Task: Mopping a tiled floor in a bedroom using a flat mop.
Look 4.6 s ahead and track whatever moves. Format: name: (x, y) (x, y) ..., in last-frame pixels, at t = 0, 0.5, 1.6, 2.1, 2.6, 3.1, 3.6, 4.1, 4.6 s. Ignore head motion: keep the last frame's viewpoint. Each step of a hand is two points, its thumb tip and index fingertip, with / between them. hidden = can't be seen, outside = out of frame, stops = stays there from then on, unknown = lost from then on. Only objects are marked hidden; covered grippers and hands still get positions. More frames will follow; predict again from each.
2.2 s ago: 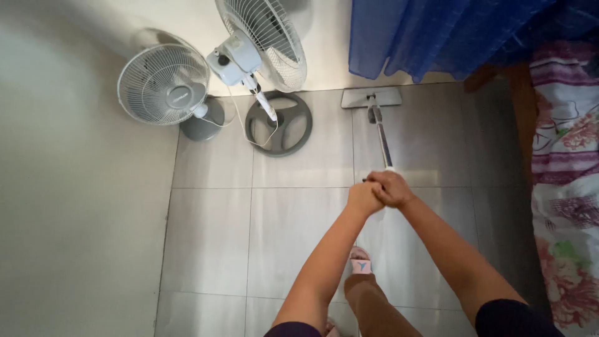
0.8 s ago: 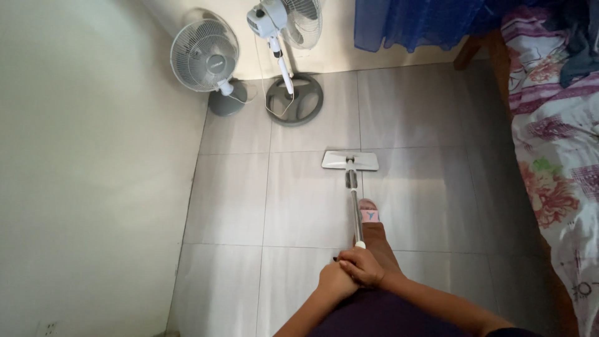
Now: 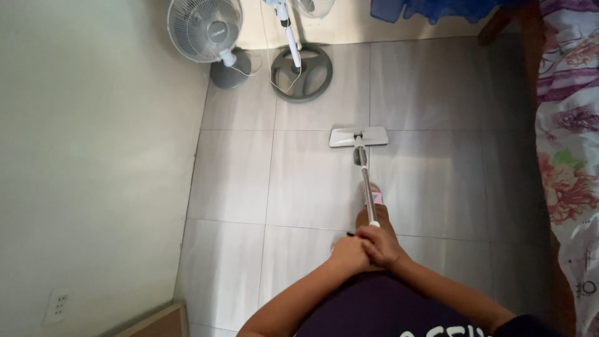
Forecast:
white flat spray mop: (367, 185) (375, 149) (383, 49) (387, 86) (399, 161) (352, 237) (358, 233) (293, 210) (225, 202)
left hand: (377, 259)/(368, 255) (393, 205)/(386, 210) (386, 102)/(382, 112) (396, 149)/(388, 145) (425, 237)/(431, 215) (426, 273)/(433, 241) (425, 242)/(435, 236) (356, 217)/(357, 212) (276, 207)/(275, 204)
right hand: (359, 242)/(354, 235) (384, 196)/(372, 192) (380, 91)/(379, 87) (391, 141)/(385, 146) (441, 218)/(437, 220) (455, 264)/(455, 265) (488, 266)/(467, 246) (368, 229)/(372, 230) (266, 217)/(277, 219)

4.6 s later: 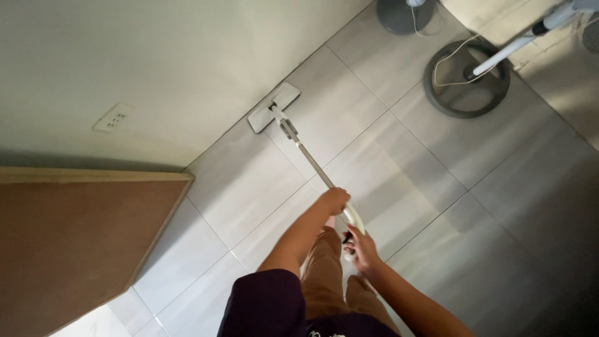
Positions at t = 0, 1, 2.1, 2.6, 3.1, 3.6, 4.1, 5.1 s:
white flat spray mop: (312, 161) (405, 298) (318, 161) (323, 172) (399, 279) (403, 295) (365, 209) (348, 176)
left hand: (348, 205)/(349, 201) outside (347, 204)/(349, 204) (355, 213)/(357, 208) outside outside (392, 262)/(397, 260) (377, 218)/(380, 216)
right hand: (346, 223)/(350, 228) outside (345, 224)/(344, 230) (359, 232)/(358, 237) outside outside (400, 293)/(396, 290) (381, 245)/(379, 245)

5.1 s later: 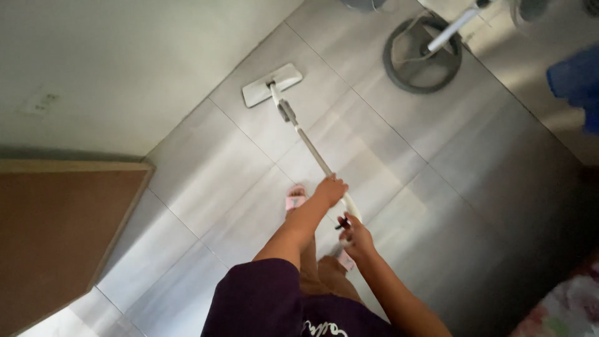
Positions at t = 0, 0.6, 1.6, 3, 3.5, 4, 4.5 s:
white flat spray mop: (312, 149) (382, 286) (276, 157) (382, 283) (373, 264) (315, 185) (276, 120)
left hand: (343, 190)/(346, 188) outside (312, 199)/(317, 195) outside (398, 317)/(411, 316) (341, 231)/(344, 225) (300, 165)/(302, 160)
right hand: (346, 214)/(345, 215) outside (320, 224)/(325, 219) outside outside (341, 260)/(343, 259) (293, 187)/(293, 185)

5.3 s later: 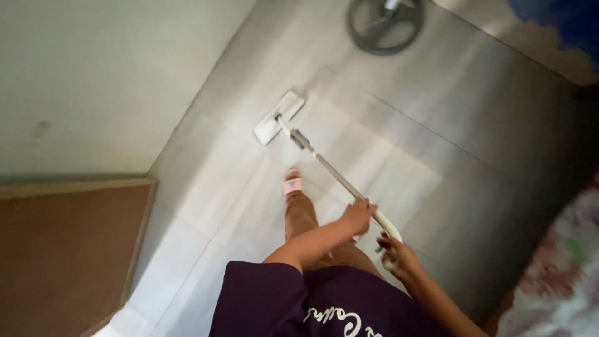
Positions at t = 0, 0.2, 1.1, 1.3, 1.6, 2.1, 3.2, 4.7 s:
white flat spray mop: (332, 171) (371, 212) (332, 165) (306, 130) (271, 89) (274, 59) (372, 222) (248, 115)
left hand: (366, 220)/(376, 206) (408, 264)/(415, 258) (362, 220)/(369, 199) (334, 172)/(337, 166) (299, 119)/(301, 121) (290, 117)/(304, 101) (392, 256)/(403, 256) (275, 150)/(280, 133)
right hand: (382, 238)/(381, 234) (429, 297)/(423, 289) (367, 235)/(368, 230) (333, 196)/(334, 191) (288, 149)/(291, 146) (305, 106)/(308, 104) (430, 311)/(431, 302) (286, 160)/(294, 155)

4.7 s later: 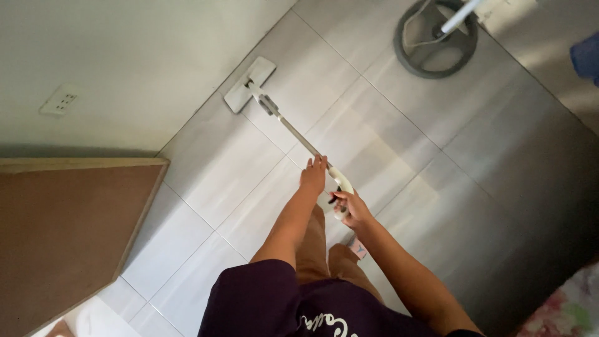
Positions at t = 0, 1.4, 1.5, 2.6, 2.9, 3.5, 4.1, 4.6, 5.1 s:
white flat spray mop: (298, 135) (366, 206) (354, 185) (353, 176) (392, 248) (393, 264) (350, 167) (330, 83) (356, 174)
left hand: (318, 175)/(325, 158) (382, 259)/(397, 244) (375, 229)/(383, 220) (371, 226)/(385, 209) (413, 299)/(426, 298) (408, 313)/(418, 315) (365, 223)/(373, 209) (335, 164)/(340, 144) (359, 232)/(374, 215)
right hand: (332, 192)/(338, 186) (409, 291)/(407, 290) (395, 263)/(397, 263) (394, 245)/(394, 242) outside outside (373, 243)/(369, 241) (346, 142)/(348, 144) (377, 246)/(378, 245)

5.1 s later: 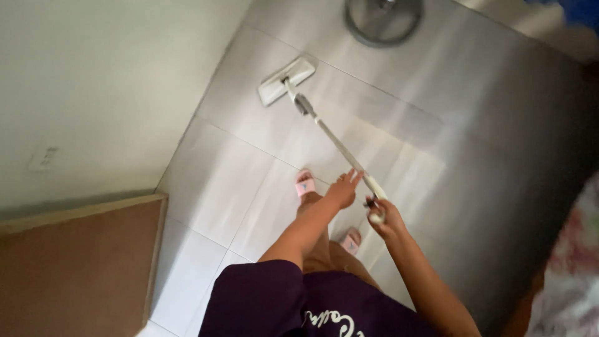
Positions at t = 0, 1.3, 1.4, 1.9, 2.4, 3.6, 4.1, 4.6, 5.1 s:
white flat spray mop: (333, 139) (348, 157) (338, 132) (306, 27) (327, 75) (350, 255) (340, 166) (320, 46) (333, 80)
left hand: (353, 191)/(362, 171) (372, 207)/(379, 206) (363, 183)/(369, 180) (310, 128)/(310, 112) (327, 143)/(325, 140) (354, 312)/(363, 315) (352, 215)/(359, 215) (312, 111)/(326, 91) (319, 154)/(328, 134)
right hand: (373, 198)/(375, 199) (377, 230)/(377, 232) (362, 202)/(363, 202) (328, 74)/(326, 75) (357, 130)/(355, 133) outside (355, 244)/(352, 246) (324, 108)/(325, 106) (351, 140)/(345, 142)

